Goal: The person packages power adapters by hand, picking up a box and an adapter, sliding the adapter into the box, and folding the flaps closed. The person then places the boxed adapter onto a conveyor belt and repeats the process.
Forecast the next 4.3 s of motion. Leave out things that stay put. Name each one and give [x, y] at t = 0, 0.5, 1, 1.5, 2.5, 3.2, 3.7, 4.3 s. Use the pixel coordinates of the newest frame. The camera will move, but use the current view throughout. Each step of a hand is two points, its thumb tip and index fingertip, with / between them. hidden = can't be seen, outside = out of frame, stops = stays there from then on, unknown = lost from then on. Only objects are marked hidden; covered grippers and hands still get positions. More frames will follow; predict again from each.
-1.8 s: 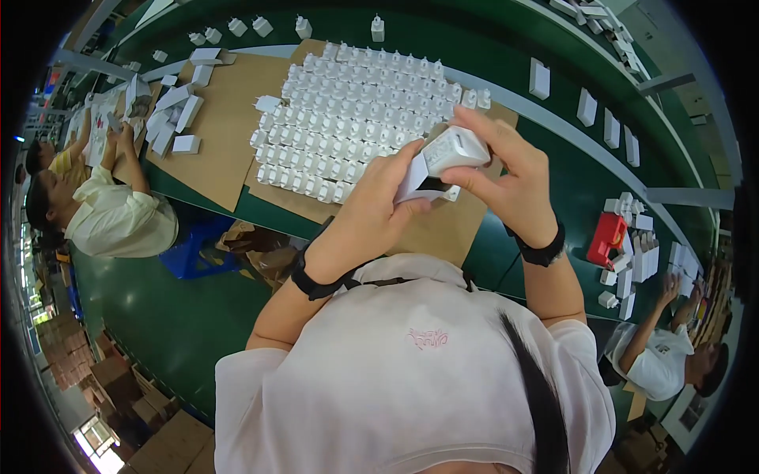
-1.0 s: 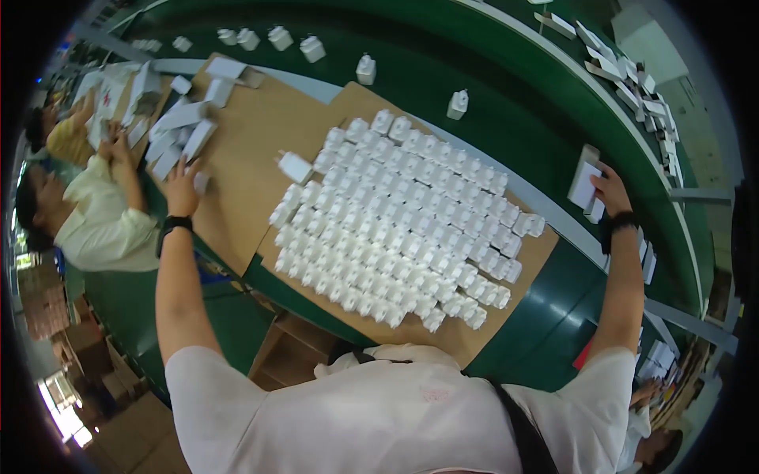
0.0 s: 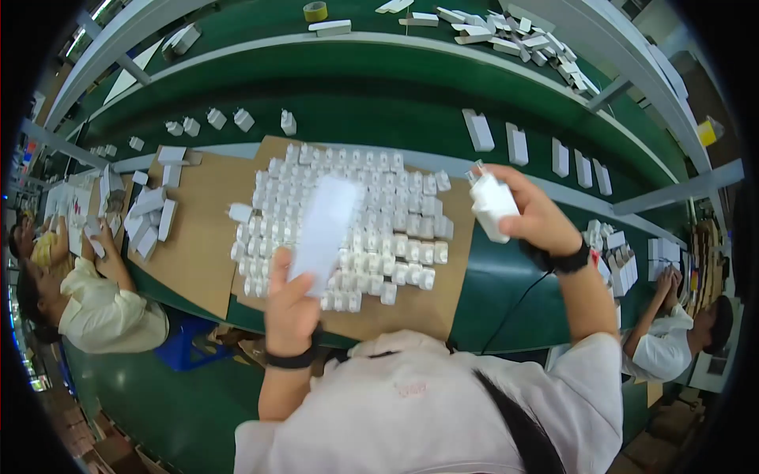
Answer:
small white carton: [325, 231] [413, 327] [400, 337] [406, 308] [496, 132] [493, 131] stops
white power adapter: [492, 204] [556, 393] [429, 389] [440, 378] hidden hidden hidden hidden
small white carton: [167, 219] [167, 219] [167, 219] [167, 219] [185, 210] [185, 265] [238, 263] [394, 280]
white power adapter: [288, 122] [288, 122] [288, 122] [288, 122] [288, 122] [339, 120] [459, 243] [469, 322]
left hand: [313, 277]/[298, 253] [414, 316]/[380, 296] [417, 352]/[396, 323] [411, 333]/[393, 297] [180, 202]/[170, 191] [183, 264]/[162, 253] [236, 294]/[203, 269] [412, 328]/[386, 272]
right hand: [495, 234]/[486, 176] [557, 311]/[549, 262] [474, 319]/[448, 287] [456, 322]/[465, 286] [500, 105]/[501, 96] [363, 116]/[359, 113] [511, 175]/[484, 145] [464, 322]/[472, 270]

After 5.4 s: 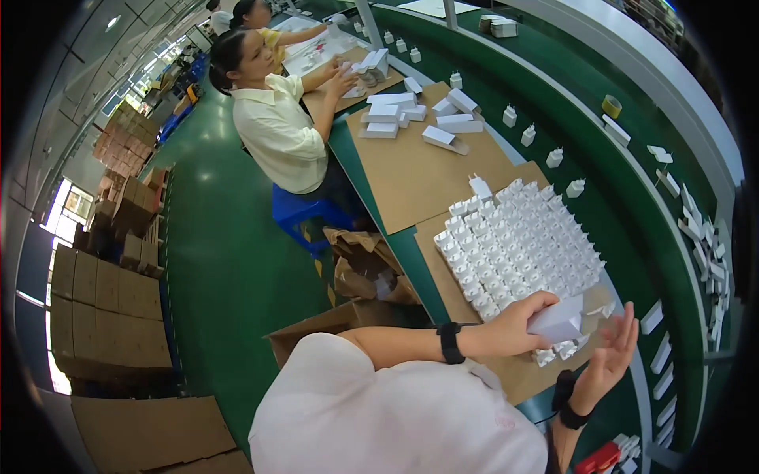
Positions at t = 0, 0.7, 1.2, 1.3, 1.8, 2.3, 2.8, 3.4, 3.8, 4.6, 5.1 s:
small white carton: [557, 320] [638, 277] stops
small white carton: [442, 139] [442, 139] [442, 139] [442, 139] [442, 139] [443, 139] [434, 134] [545, 303] [544, 316] [644, 273] [644, 273]
white power adapter: [575, 188] [575, 188] [575, 188] [575, 188] [575, 188] [587, 210] [614, 212] [621, 337] [560, 326] hidden hidden
small white carton: hidden hidden hidden hidden hidden hidden [423, 135] [423, 135] [423, 135] [429, 148] [442, 195]
white power adapter: [554, 158] [554, 158] [554, 158] [554, 158] [554, 158] [554, 158] [554, 158] [554, 158] [554, 158] [554, 158] [624, 213]
left hand: [548, 349]/[560, 306] [438, 232]/[432, 218] [422, 238]/[420, 228] [419, 251]/[418, 246] [378, 170]/[374, 159] [434, 142]/[438, 135] [440, 157]/[428, 136] [548, 350]/[547, 298] [554, 355]/[555, 309] [429, 147]/[436, 137] [456, 176]/[455, 177]
right hand: [594, 345]/[616, 318] [646, 275]/[644, 271] [682, 251]/[686, 241] [661, 275]/[663, 259] [635, 302]/[636, 273] [602, 232]/[592, 204] [617, 228]/[620, 219] [615, 357]/[634, 349] [580, 349]/[606, 329] [632, 241]/[640, 218] [620, 242]/[625, 224]

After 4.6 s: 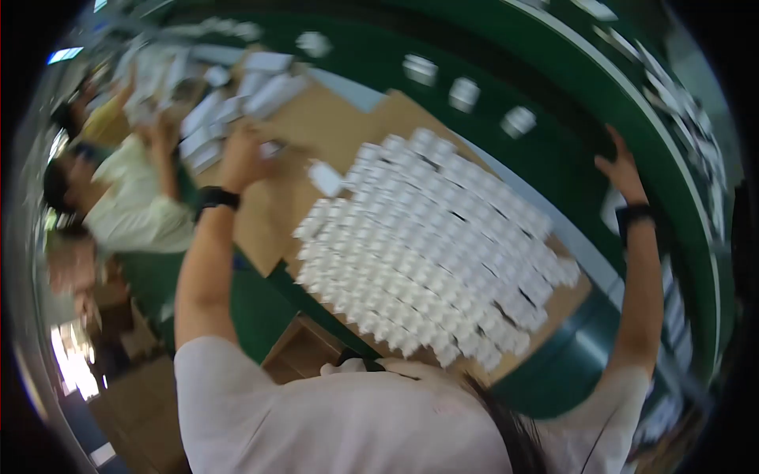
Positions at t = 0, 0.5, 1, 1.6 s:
small white carton: [268, 149] [277, 256] [463, 358] [479, 364]
white power adapter: [518, 121] [586, 184] outside outside
left hand: [260, 158]/[261, 140] [257, 263]/[275, 233] [457, 397]/[446, 361] [473, 384]/[468, 389]
right hand: [600, 161]/[605, 125] [584, 195]/[588, 165] [539, 457]/[567, 434] [502, 439]/[552, 426]

